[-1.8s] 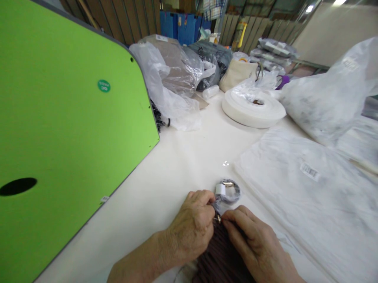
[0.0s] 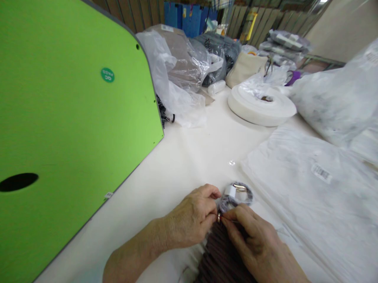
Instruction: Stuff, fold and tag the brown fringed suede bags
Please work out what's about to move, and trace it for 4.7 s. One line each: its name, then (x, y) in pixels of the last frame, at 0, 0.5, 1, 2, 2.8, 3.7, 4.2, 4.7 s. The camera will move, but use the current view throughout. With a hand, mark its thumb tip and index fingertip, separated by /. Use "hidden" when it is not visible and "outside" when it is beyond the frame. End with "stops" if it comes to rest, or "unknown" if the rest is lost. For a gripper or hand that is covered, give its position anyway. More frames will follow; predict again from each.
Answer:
brown fringed suede bag: (220, 259) (220, 260) (221, 260) (225, 253) (232, 253) (243, 259) stops
cardboard hang tag with string: hidden (266, 216) hidden hidden (241, 220) (251, 228) (242, 222) (251, 231)
left hand: (213, 216)/(216, 226) (205, 207)/(212, 216) (211, 198)/(213, 205) (217, 208)/(218, 211) (214, 205)/(211, 200) (221, 216)/(214, 207) (220, 215)/(214, 208) (213, 208)/(208, 200)
right hand: (227, 218)/(225, 229) (230, 222)/(224, 227) (225, 213)/(219, 215) (226, 210)/(223, 217) (247, 223)/(230, 204) (257, 232)/(251, 227) (241, 220)/(243, 227) (240, 232)/(251, 248)

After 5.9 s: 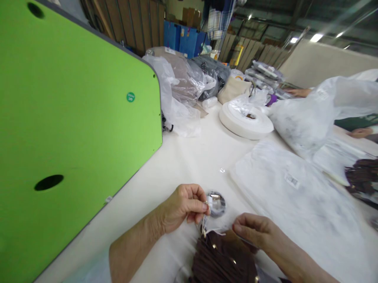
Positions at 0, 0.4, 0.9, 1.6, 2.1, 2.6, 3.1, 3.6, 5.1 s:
brown fringed suede bag: (226, 263) (226, 263) (226, 263) (226, 263) (226, 263) (226, 263) (240, 254) (236, 253) (218, 259)
cardboard hang tag with string: (237, 236) (228, 231) (236, 228) (217, 258) (209, 246) (197, 238) (195, 224) (144, 220) hidden
coiled strap in plastic wrap: (214, 204) (214, 204) (214, 204) (214, 204) (214, 204) (214, 204) (214, 204) (214, 204) (240, 216)
left hand: (209, 210)/(205, 205) (203, 198)/(197, 193) (196, 190)/(190, 186) (202, 231)/(196, 230) outside/(197, 270) (189, 259)/(193, 236) (186, 234)/(203, 209) (117, 228)/(147, 204) (230, 212)/(223, 207)
right hand: (230, 225)/(234, 235) (224, 235)/(222, 241) (230, 227)/(230, 239) (220, 262)/(212, 258) (207, 235)/(209, 248) (224, 256)/(214, 258) (231, 272)/(222, 262) (229, 270)/(220, 262) (265, 271)/(253, 257)

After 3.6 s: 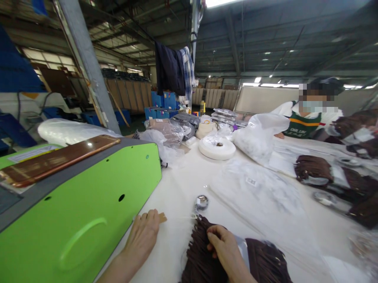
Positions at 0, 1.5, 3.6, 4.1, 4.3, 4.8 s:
brown fringed suede bag: (236, 258) (226, 272) outside outside outside outside
cardboard hang tag with string: (159, 219) hidden (173, 246) stops
coiled strap in plastic wrap: (202, 202) (216, 209) hidden (237, 263) stops
left hand: (147, 222)/(160, 214) (211, 210)/(207, 209) (234, 266)/(240, 278) (227, 260)/(233, 265) (223, 267)/(227, 269) (226, 273)/(234, 274)
right hand: (208, 234)/(205, 235) (228, 231)/(225, 230) unknown

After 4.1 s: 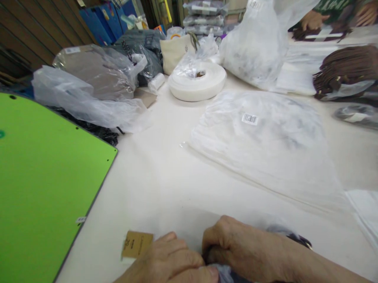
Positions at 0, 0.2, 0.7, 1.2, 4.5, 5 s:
brown fringed suede bag: (254, 277) (258, 279) outside outside (238, 266) (234, 273)
coiled strap in plastic wrap: (223, 274) (224, 272) (224, 268) (209, 276) hidden hidden
left hand: outside/(218, 278) (203, 274)/(209, 273) (207, 282)/(220, 281) outside unknown
right hand: (220, 256)/(205, 275) (220, 254)/(211, 269) (226, 254)/(220, 265) outside/(212, 269) (195, 273)/(192, 262) (192, 281)/(191, 261)

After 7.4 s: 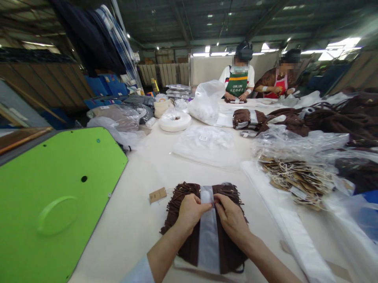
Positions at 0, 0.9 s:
left hand: (208, 204)/(201, 205) (197, 183)/(194, 183)
right hand: (219, 202)/(212, 198) (206, 209)/(200, 203)

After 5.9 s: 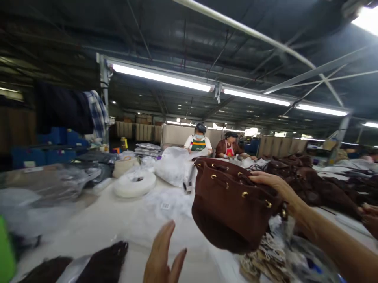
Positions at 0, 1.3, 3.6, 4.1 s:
brown fringed suede bag: (233, 204) hidden hidden outside

